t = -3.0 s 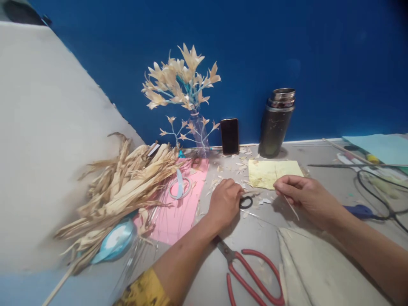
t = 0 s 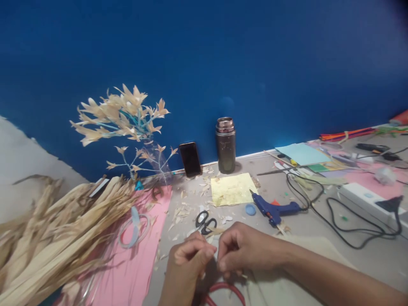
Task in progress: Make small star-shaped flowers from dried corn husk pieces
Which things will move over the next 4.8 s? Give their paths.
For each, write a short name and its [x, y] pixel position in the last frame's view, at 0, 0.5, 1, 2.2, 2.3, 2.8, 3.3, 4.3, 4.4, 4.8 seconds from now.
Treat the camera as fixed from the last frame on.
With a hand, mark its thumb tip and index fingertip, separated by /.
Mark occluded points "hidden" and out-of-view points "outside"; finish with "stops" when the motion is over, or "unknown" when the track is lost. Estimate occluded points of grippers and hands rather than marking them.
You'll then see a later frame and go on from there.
thin husk-wrapped wire stem: [215, 260] [228, 259] [227, 264] [234, 274] [234, 279] [234, 271] [217, 299] [219, 293] [219, 292] [216, 297]
wide pale green husk piece: [306, 180] [306, 180] [306, 180] [304, 174] [304, 174] [323, 142] [214, 226] [218, 233] [219, 235] [216, 247]
left hand: [214, 245]/[214, 262] [224, 246]/[219, 249] [227, 240]/[222, 251] [237, 249]/[230, 261] [237, 251]/[231, 262] [231, 255]/[231, 245] [213, 227]/[215, 237] [218, 236]/[216, 244] [216, 235]/[217, 246] [216, 235]/[213, 242]
right hand: [222, 272]/[222, 271] [235, 253]/[234, 251] [304, 191]/[313, 194] unknown

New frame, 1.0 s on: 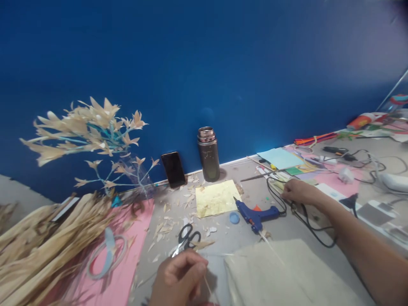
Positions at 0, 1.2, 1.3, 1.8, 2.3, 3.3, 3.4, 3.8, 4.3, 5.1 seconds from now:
thin husk-wrapped wire stem: [208, 286] [215, 296] [216, 302] [216, 292] outside outside outside outside outside outside
wide pale green husk piece: [282, 182] [282, 179] [282, 179] [293, 152] [160, 275] [175, 272] [177, 274] [171, 292] [183, 278] [186, 280]
left hand: [208, 259]/[204, 271] [218, 268]/[213, 282] [218, 269]/[213, 282] [213, 274]/[213, 262] [189, 249]/[194, 258] [197, 257]/[195, 266] [196, 256]/[197, 268] [193, 258]/[193, 264] [190, 249]/[196, 262] [194, 267]/[192, 273]

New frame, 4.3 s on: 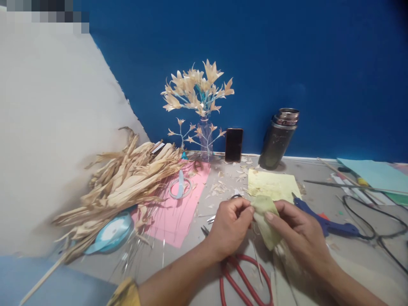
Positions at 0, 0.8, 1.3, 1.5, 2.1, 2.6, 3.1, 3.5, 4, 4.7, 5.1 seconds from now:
thin husk-wrapped wire stem: [257, 257] [258, 259] [254, 240] [257, 244] [257, 250] [269, 246] [255, 249] [256, 253] [261, 251] [201, 213] [168, 189]
wide pale green husk piece: [266, 221] [266, 223] [313, 215] [332, 212] [394, 201] stops
long narrow pale husk strip: hidden hidden [244, 208] [245, 211] [260, 202] [262, 208] [253, 214] [257, 216] [261, 225] [223, 228] [188, 225]
left hand: [254, 208]/[256, 220] [253, 222]/[250, 225] [245, 209]/[240, 211] [247, 205]/[243, 207] [256, 215]/[265, 226] [262, 228]/[270, 228] [255, 213]/[251, 217] [261, 212]/[252, 221] [259, 212]/[252, 220] [211, 220]/[205, 225] [205, 199]/[200, 207]

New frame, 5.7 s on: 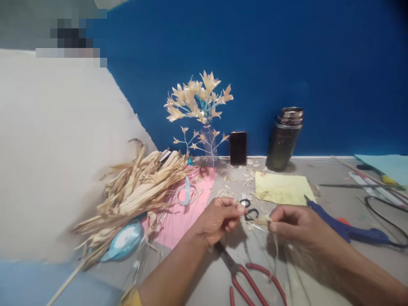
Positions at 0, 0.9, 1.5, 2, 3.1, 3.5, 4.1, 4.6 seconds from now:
thin husk-wrapped wire stem: [240, 208] [268, 231] [259, 227] [230, 202] [263, 224] [265, 220] [265, 225] [262, 224]
long narrow pale husk strip: [270, 228] [275, 252] [263, 242] [258, 242] [262, 237] stops
left hand: [249, 211]/[243, 216] [273, 226]/[276, 225] [267, 225]/[247, 228] [233, 194]/[223, 202] [260, 223]/[261, 221] [259, 226]/[264, 227] [256, 224]/[263, 229] [258, 223]/[265, 227]
right hand: [267, 227]/[274, 231] [263, 230]/[264, 244] [262, 251]/[271, 250] [259, 237]/[269, 252] [266, 217]/[269, 224] [262, 224]/[263, 232] [264, 226]/[263, 236] [266, 225]/[265, 234]

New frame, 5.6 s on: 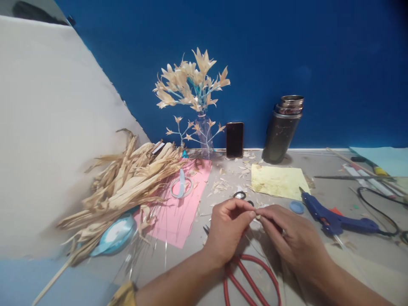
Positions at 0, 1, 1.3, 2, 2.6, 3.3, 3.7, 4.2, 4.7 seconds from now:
thin husk-wrapped wire stem: [258, 218] [260, 222] [265, 233] [273, 244] [273, 248] [276, 248] [279, 248] [279, 249] [285, 243]
long narrow pale husk strip: [255, 229] [257, 229] [257, 227] [256, 223] [255, 234] [255, 237] [253, 218] [259, 227] [257, 221]
left hand: [257, 213]/[254, 213] [255, 215]/[251, 216] [249, 216]/[256, 220] [250, 211]/[252, 218] [251, 210]/[254, 216] [253, 212]/[252, 218] [245, 202]/[243, 209] [265, 229]/[269, 220] [246, 218]/[253, 218]
right hand: [263, 217]/[251, 218] [256, 216]/[260, 225] [255, 218]/[254, 223] [255, 214]/[262, 226] [253, 218]/[258, 230] [254, 217]/[259, 232] [258, 211]/[256, 227] [257, 227]/[262, 234] [265, 219]/[268, 225]

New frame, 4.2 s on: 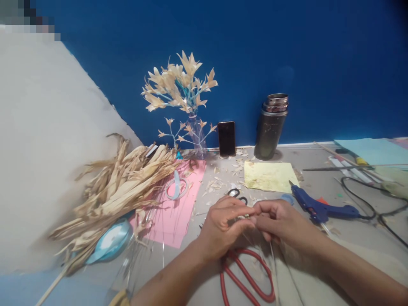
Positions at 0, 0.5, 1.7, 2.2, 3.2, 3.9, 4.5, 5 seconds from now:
thin husk-wrapped wire stem: [269, 240] [274, 234] [272, 238] [271, 231] [265, 233] [261, 237] [249, 227] [249, 228]
long narrow pale husk strip: [251, 221] [249, 215] [250, 213] [250, 211] [246, 216] [249, 222] [245, 220] [245, 220]
left hand: [255, 223]/[259, 214] [238, 213]/[245, 213] [244, 221]/[252, 227] [244, 212]/[246, 210] [253, 216]/[253, 212] [248, 207]/[245, 210] [247, 205]/[244, 212] [248, 213]/[244, 216]
right hand: [249, 221]/[254, 227] [256, 213]/[259, 219] [254, 220]/[258, 224] [252, 209]/[260, 218] [247, 213]/[256, 222] [249, 221]/[252, 227] [261, 202]/[263, 213] [250, 220]/[249, 219]

